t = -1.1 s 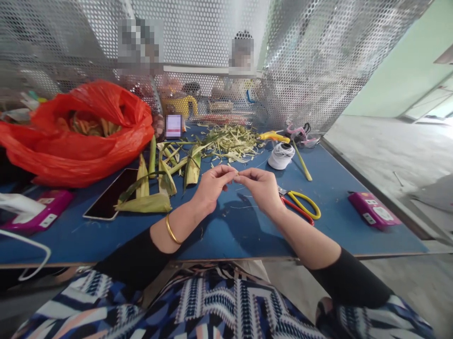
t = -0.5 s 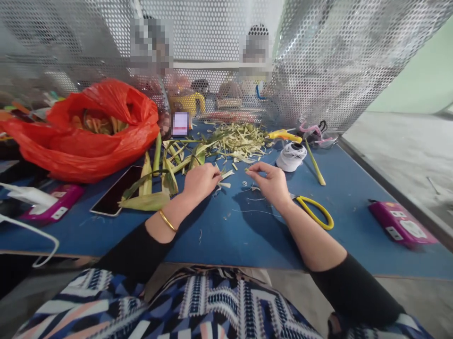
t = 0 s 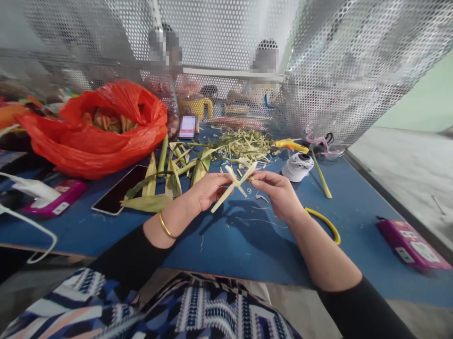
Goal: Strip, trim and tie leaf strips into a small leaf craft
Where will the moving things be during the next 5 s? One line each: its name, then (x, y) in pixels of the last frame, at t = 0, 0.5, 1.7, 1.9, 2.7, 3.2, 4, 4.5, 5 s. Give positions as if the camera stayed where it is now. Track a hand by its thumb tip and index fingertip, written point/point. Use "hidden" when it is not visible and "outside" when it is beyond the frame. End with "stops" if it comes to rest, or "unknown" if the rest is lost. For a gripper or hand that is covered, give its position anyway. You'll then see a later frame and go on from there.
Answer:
small knotted leaf-strip craft: (236, 183) (249, 185) (242, 184) (244, 185) (245, 188) (244, 186) (245, 192) (247, 188) (262, 176)
left hand: (237, 180)/(238, 180) (248, 182)/(248, 183) (244, 182)/(244, 180) (242, 183)/(246, 181) (244, 186)/(250, 185) (242, 183)/(247, 186) (243, 191)/(248, 195) (248, 185)/(244, 194) (252, 183)/(254, 179)
right hand: (250, 183)/(252, 183) (253, 178)/(254, 179) (254, 179)/(249, 182) (250, 184)/(244, 189) (247, 189)/(251, 191) (251, 185)/(247, 186) (246, 188)/(247, 192) (248, 184)/(250, 189) (265, 171)/(276, 167)

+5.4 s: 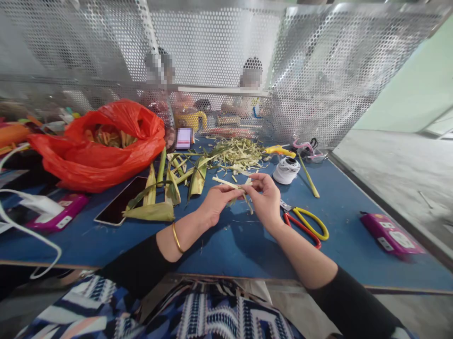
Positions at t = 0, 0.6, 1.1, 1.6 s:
small knotted leaf-strip craft: (242, 189) (236, 197) (237, 197) (230, 193)
left hand: (248, 192)/(244, 192) (240, 196)/(236, 198) (239, 201)/(240, 202) (233, 194)/(231, 198)
right hand: (243, 185)/(250, 180) (241, 193)/(238, 187) (240, 195)/(243, 199) (260, 223)/(260, 222)

